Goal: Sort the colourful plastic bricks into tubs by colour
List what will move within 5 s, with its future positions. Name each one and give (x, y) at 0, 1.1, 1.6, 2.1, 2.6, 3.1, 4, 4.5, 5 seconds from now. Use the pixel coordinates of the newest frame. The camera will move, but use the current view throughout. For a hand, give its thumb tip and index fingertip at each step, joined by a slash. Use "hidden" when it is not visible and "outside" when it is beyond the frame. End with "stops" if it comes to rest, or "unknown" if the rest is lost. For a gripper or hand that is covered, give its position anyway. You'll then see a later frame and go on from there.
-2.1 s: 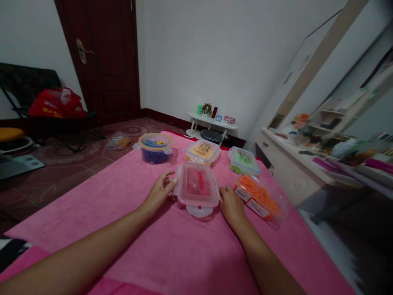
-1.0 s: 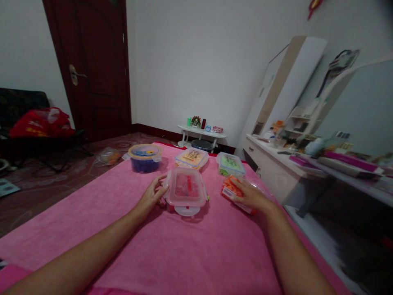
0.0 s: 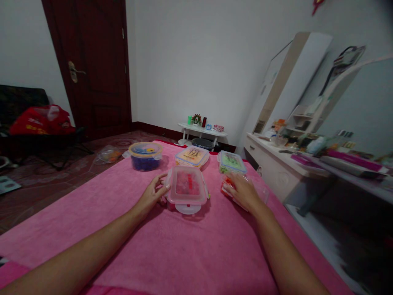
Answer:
clear lid with pink seal: (187, 186) (213, 173) (189, 199) (148, 242) (124, 212) (138, 212) (127, 188) (124, 189) (122, 191)
small clear square tub: (187, 201) (187, 201) (175, 185) (165, 164) (185, 163) (186, 181) (191, 179) (198, 179) (198, 174)
left hand: (170, 183)/(168, 173) (173, 171)/(173, 164) (164, 187)/(168, 187) (153, 164)/(159, 161) (172, 161)/(175, 161) (183, 178)/(181, 178) (115, 208)/(126, 209) unknown
right hand: (227, 183)/(225, 176) (227, 169)/(225, 158) unknown

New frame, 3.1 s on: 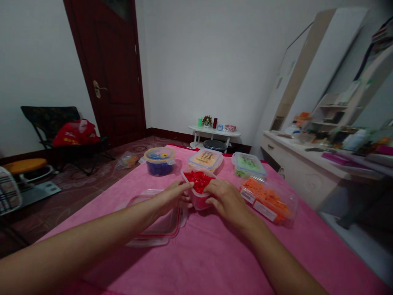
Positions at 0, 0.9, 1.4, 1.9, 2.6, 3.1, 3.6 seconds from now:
clear lid with pink seal: (154, 220) (143, 194) (141, 196) (138, 197) (127, 195) stops
small clear square tub: (200, 188) (205, 185) (211, 184) (211, 179) (175, 198) (161, 203) (173, 205)
left hand: (196, 185)/(195, 184) (133, 214)/(143, 215) unknown
right hand: (209, 199)/(205, 197) (223, 177)/(224, 172) (232, 179)/(231, 176) (233, 178)/(231, 172) (187, 199)/(183, 200) (170, 232)/(162, 233) (179, 234)/(165, 234)

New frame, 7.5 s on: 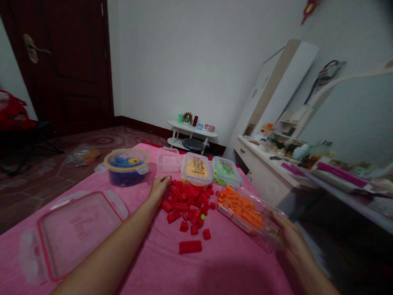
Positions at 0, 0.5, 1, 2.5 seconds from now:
clear rectangular tub with white labels: (244, 216) (244, 216) (244, 216) (194, 188)
thin clear rectangular lid: (253, 211) (243, 230) (227, 259) (227, 259)

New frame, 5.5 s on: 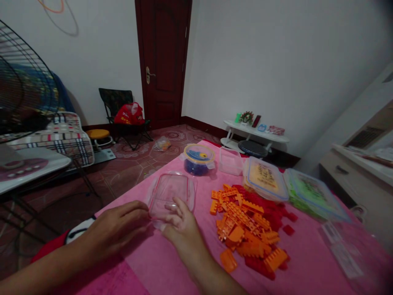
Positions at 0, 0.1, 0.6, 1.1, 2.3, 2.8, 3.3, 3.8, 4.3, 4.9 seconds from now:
round lid with yellow seal: (200, 154) (200, 154) (200, 154) (200, 154) (205, 146) (171, 187) (170, 196) stops
round clear tub: (199, 165) (199, 165) (199, 165) (199, 165) (199, 165) (199, 165) (199, 165) (205, 155) (308, 203) (312, 224)
right hand: (160, 226)/(174, 196) (151, 233)/(167, 198) (164, 244)/(170, 212) (192, 285)/(193, 276) (230, 263)/(223, 265) (228, 264)/(221, 265) (230, 266)/(222, 265) (253, 255)/(241, 246) (359, 230)/(338, 211) (300, 234)/(322, 209)

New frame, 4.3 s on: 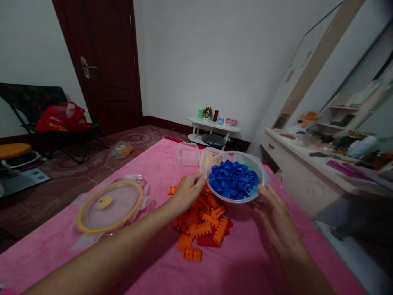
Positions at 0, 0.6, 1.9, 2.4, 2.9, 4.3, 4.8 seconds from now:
round clear tub: (235, 176) (237, 192) (267, 179) (260, 176) (258, 174) (164, 154) (159, 149)
left hand: (207, 178)/(212, 183) (212, 198)/(211, 185) (234, 238)/(246, 231) unknown
right hand: (259, 186)/(253, 176) (230, 202)/(241, 177) (259, 191)/(287, 169) (286, 182)/(291, 174) (290, 181)/(275, 174) (187, 164)/(186, 159) (222, 162)/(229, 163)

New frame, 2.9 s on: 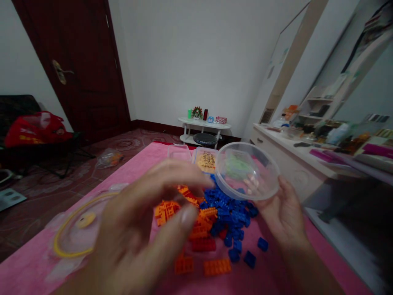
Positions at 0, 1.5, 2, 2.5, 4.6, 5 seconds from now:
round clear tub: (247, 170) (154, 158) (147, 154) (152, 157) stops
printed rectangular lid with blue seal: (207, 160) (207, 160) (207, 160) hidden (92, 209) (85, 210)
left hand: (191, 185)/(193, 156) (145, 154)/(143, 159) (163, 152)/(165, 144) (192, 177)/(195, 170) (90, 245)/(111, 221) unknown
right hand: (276, 175)/(263, 169) (178, 166)/(176, 162) (213, 161)/(220, 161) unknown

